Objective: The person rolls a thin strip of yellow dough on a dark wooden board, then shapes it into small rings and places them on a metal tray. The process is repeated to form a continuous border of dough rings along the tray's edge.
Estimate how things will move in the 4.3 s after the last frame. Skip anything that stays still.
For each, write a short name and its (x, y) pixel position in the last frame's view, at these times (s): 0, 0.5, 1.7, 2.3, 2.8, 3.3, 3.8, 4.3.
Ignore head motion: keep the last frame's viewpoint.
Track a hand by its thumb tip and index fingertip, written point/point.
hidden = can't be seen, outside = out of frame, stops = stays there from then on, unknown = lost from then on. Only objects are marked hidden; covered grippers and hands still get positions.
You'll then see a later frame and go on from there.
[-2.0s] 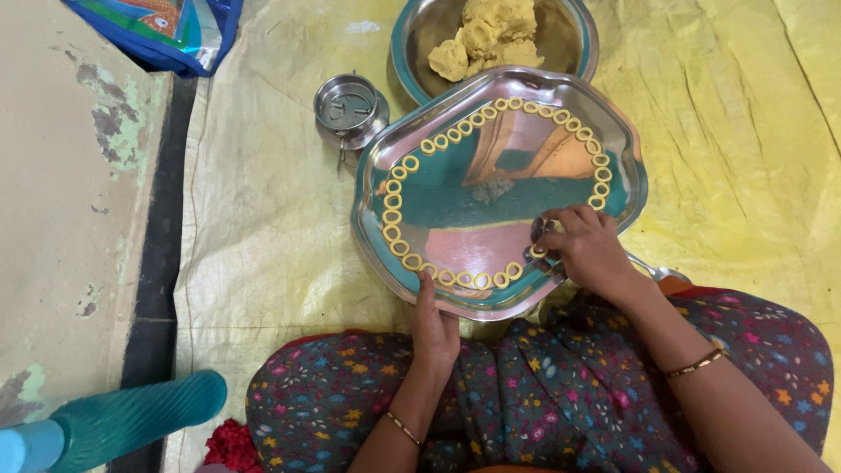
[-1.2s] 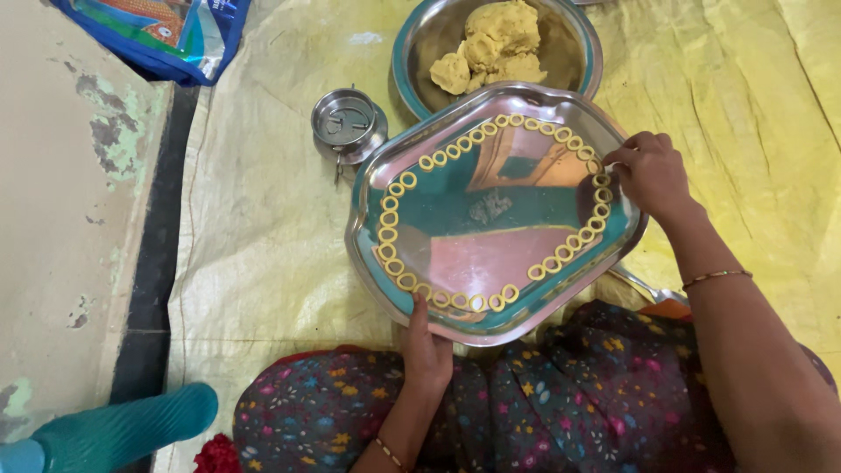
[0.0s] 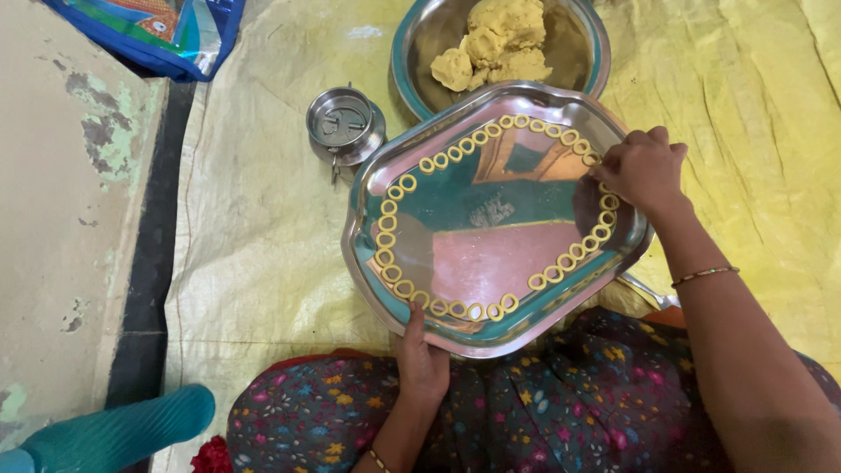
right hand: (600, 177)/(608, 171) (610, 166)/(617, 161) (626, 183)/(610, 174) (623, 172)/(613, 162) (617, 171)/(598, 167) (620, 172)/(601, 166) (618, 171)/(593, 156) (621, 174)/(597, 155)

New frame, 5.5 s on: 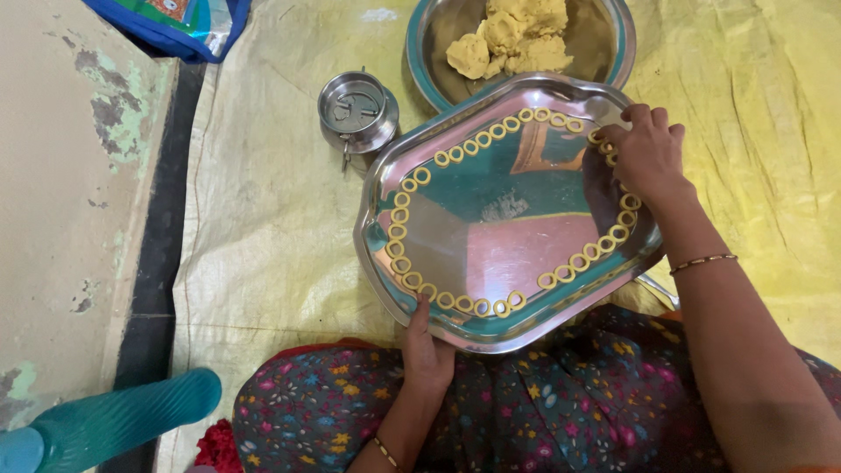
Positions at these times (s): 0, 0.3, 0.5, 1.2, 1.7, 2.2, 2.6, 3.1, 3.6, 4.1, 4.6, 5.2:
right hand: (623, 168)/(600, 136) (622, 159)/(596, 127) (615, 157)/(588, 124) (615, 151)/(594, 123) (590, 140)/(569, 121) (595, 138)/(575, 121) (589, 137)/(573, 118) (577, 127)/(552, 113) (580, 127)/(563, 114) (559, 129)/(534, 113) (564, 124)/(545, 115) (552, 126)/(527, 114)

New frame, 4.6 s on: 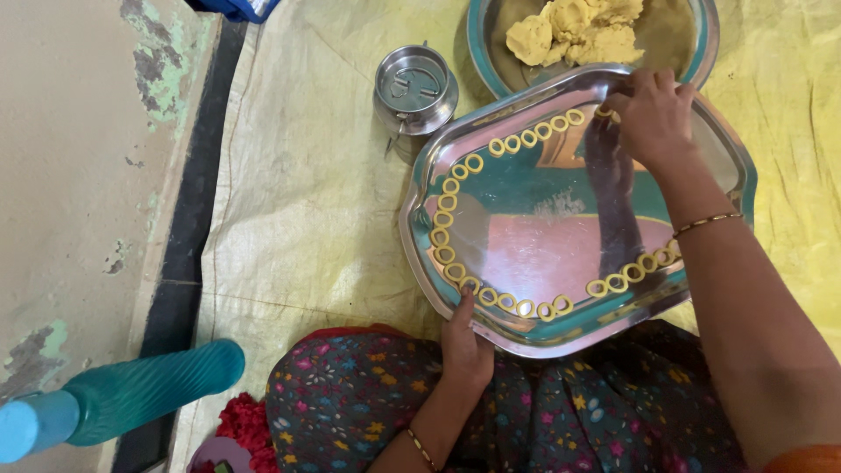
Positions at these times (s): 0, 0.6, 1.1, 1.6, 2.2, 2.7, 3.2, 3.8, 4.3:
right hand: (623, 124)/(604, 114) (610, 125)/(585, 110) (616, 130)/(588, 112) (616, 127)/(589, 113) (593, 134)/(565, 121) (599, 121)/(573, 117) (602, 122)/(577, 116) (581, 139)/(550, 129) (595, 130)/(565, 121)

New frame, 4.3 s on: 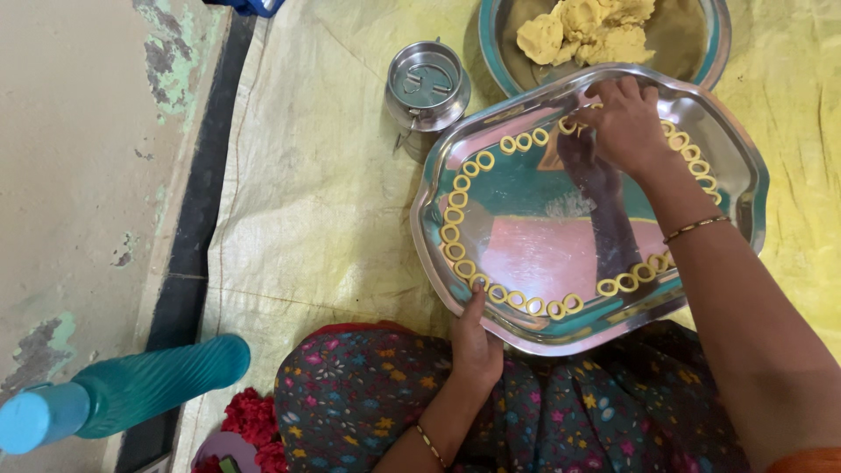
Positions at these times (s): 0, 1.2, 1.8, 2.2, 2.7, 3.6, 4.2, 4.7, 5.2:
yellow dough ring: (509, 145) (509, 145) (509, 145) (509, 145) (509, 145) (518, 137) (527, 134) (536, 134) (536, 134)
yellow dough ring: (524, 142) (524, 142) (526, 140) (535, 136) (540, 133) hidden hidden (552, 134) (552, 134)
yellow dough ring: (540, 137) (553, 128) hidden hidden hidden hidden hidden (567, 127) (567, 127)
right hand: (602, 134)/(573, 124) (584, 134)/(561, 126) (559, 141)/(526, 139) (557, 134)/(535, 132) (569, 129)/(548, 127) (548, 137)/(525, 136) (555, 138)/(531, 133) (607, 265)/(579, 250) (606, 314)/(579, 303)

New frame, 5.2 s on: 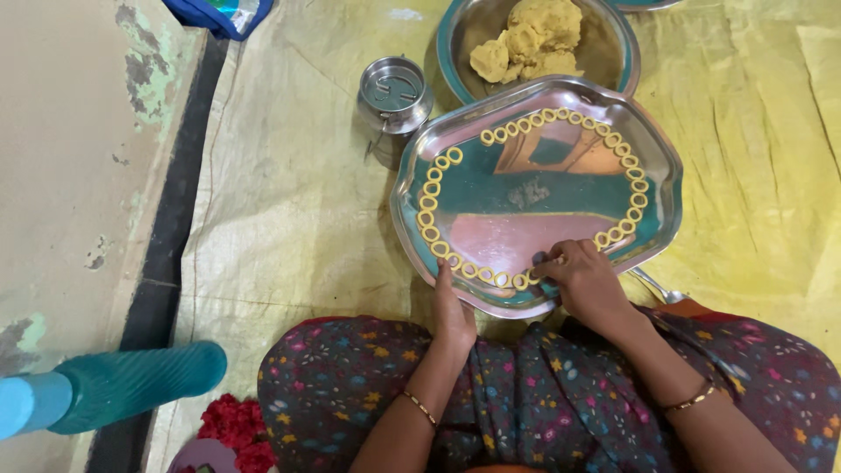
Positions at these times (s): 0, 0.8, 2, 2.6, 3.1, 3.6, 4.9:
yellow dough ring: (502, 280) (502, 280) (502, 280) (502, 280) (517, 276) (519, 275) hidden
yellow dough ring: (486, 275) (486, 275) (486, 275) (486, 275) (486, 275) (486, 275) (505, 276)
right hand: (559, 279)/(536, 272) (566, 271)/(547, 266) (553, 277)/(537, 270) (537, 281)/(515, 268) (538, 280)/(524, 276) (538, 281)/(522, 276) (520, 279)/(506, 269)

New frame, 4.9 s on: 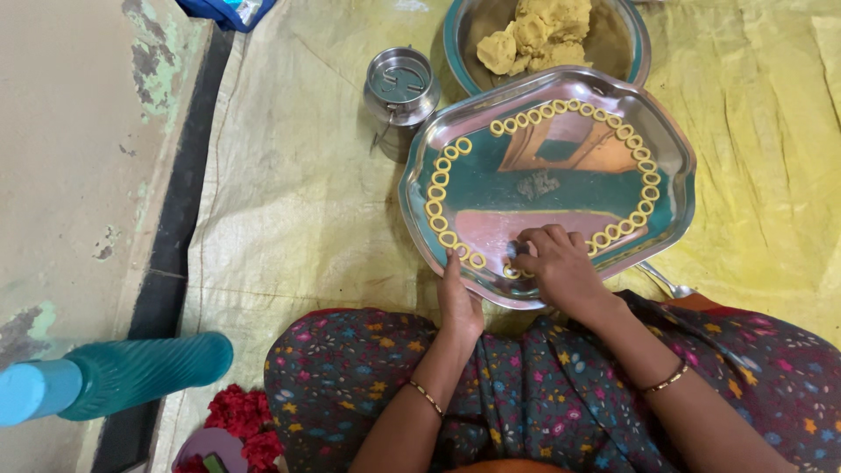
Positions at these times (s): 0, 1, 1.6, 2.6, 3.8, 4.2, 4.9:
yellow dough ring: (477, 260) (493, 264) (494, 265) (496, 265) hidden hidden hidden
yellow dough ring: (461, 251) (461, 251) (461, 251) (461, 251) (486, 262) stops
yellow dough ring: (448, 239) (448, 239) (448, 239) (448, 239) (448, 239) (448, 239) (463, 249)
left hand: (448, 252)/(459, 244) (449, 250)/(464, 244) (448, 249)/(463, 242) (443, 247)/(460, 241) (429, 240)/(427, 236) stops
right hand: (526, 273)/(512, 264) (513, 267)/(495, 261) (508, 270)/(489, 253) (505, 296)/(502, 275) (510, 266)/(488, 258) (501, 272)/(482, 254) (485, 262)/(468, 250)

